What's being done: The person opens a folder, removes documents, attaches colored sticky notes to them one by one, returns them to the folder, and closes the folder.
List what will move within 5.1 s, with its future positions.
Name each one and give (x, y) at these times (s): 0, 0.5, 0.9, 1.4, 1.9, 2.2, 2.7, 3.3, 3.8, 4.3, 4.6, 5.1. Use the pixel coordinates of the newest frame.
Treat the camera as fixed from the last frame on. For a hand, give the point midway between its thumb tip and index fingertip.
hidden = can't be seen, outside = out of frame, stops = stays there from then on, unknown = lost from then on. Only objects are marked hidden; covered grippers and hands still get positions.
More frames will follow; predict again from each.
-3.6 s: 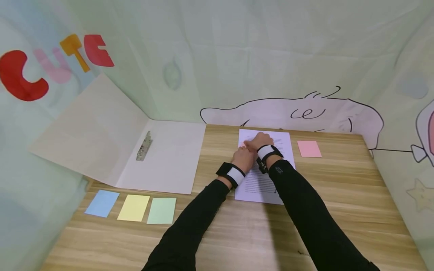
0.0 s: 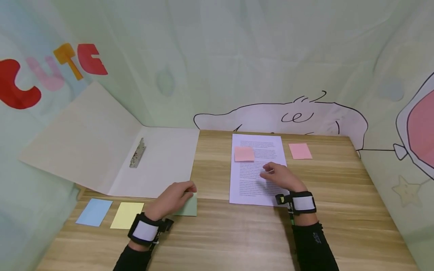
green sticky note pad: (188, 205) (228, 185) (243, 176) (251, 164) (252, 165) (253, 165) (254, 166) (252, 171) (252, 170) (256, 167) (270, 159) (307, 149)
single green sticky note: hidden hidden hidden hidden hidden hidden hidden (249, 159) (245, 159) (236, 152) (238, 152) (238, 156)
left hand: (188, 192) (224, 172) (238, 161) (245, 164) (245, 166) (245, 166) (243, 165) (239, 159) (234, 162) (227, 153) (228, 153) (232, 154)
right hand: (252, 171) (243, 178) (240, 181) (246, 169) (246, 167) (245, 166) (245, 163) (244, 166) (248, 167) (252, 165) (267, 157) (303, 148)

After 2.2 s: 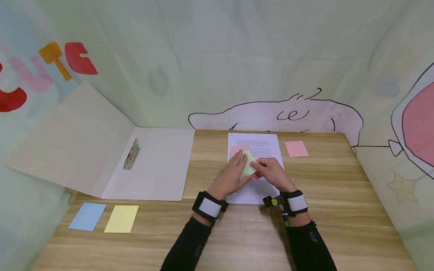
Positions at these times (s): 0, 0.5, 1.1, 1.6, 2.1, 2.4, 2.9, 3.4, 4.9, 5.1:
green sticky note pad: (248, 165) (249, 166) (247, 171) (248, 170) (252, 166) (266, 158) (303, 147) (326, 151) stops
single green sticky note: hidden hidden (245, 158) (240, 158) (232, 151) (233, 152) (233, 156) (235, 159) (260, 178) (263, 181)
left hand: (241, 165) (239, 164) (235, 159) (229, 162) (223, 152) (224, 152) (227, 154) (230, 157) (247, 175) (249, 177)
right hand: (241, 165) (241, 163) (240, 166) (244, 167) (248, 164) (264, 156) (300, 146) (321, 152) (258, 166) (250, 173)

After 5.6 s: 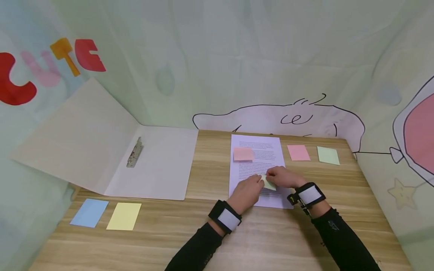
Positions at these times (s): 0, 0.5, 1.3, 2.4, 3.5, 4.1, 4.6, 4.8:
left hand: (251, 185) (255, 193) (254, 196) (254, 199) (252, 202) (245, 199) (247, 196) (249, 194)
right hand: (257, 179) (259, 180) (259, 181) (258, 176) (271, 179) (273, 191) (270, 187) (270, 185)

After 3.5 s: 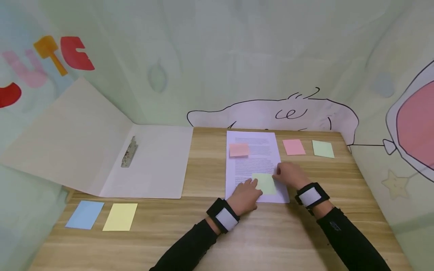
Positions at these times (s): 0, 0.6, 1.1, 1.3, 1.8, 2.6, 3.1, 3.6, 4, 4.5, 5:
printed paper sheet: (254, 166) (254, 166) (254, 163) (254, 163) (255, 157) (215, 132) (200, 129) (197, 132) (195, 137) (192, 139) (192, 146)
printed paper sheet: hidden hidden (272, 199) (272, 199) (260, 180) (255, 173) (254, 183) (251, 189) (251, 189) (252, 193) (252, 199)
left hand: (249, 199) (241, 195) (244, 192) (246, 191) (239, 177) (192, 139) (166, 132) (156, 133) (153, 141) (150, 146) (150, 150)
right hand: (267, 174) (269, 186) (266, 183) (266, 181) (268, 179) (265, 192) (263, 194) (258, 192) stops

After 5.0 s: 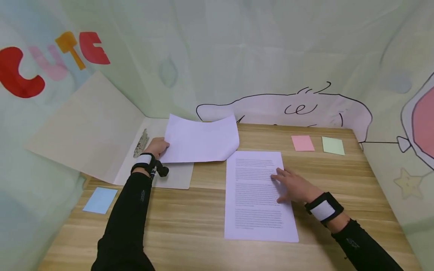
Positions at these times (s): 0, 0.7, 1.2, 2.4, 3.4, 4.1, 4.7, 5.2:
yellow sticky note pad: (132, 203) (132, 203) (132, 203) (135, 204) (220, 168) (257, 155) stops
left hand: (161, 143) (157, 133) (148, 152) (131, 194) (212, 159) (245, 149) (253, 163) (249, 158)
right hand: (266, 188) (265, 190) (263, 186) (266, 181) (250, 168) (248, 156) (247, 153) (244, 158)

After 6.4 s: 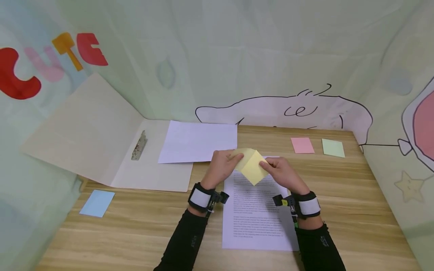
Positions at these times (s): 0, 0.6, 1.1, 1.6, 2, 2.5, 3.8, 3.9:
yellow sticky note pad: (255, 168) (262, 163) (295, 168) (308, 171) (309, 170) (308, 174) stops
single yellow sticky note: (242, 156) (226, 146) (231, 153) (231, 154) (230, 156) (231, 159) (252, 179) (252, 180)
left hand: (234, 157) (217, 151) (221, 154) (220, 160) (219, 161) (221, 161) (234, 176) (235, 177)
right hand: (250, 166) (258, 163) (290, 165) (305, 168) (308, 171) (310, 175) (242, 172) (241, 173)

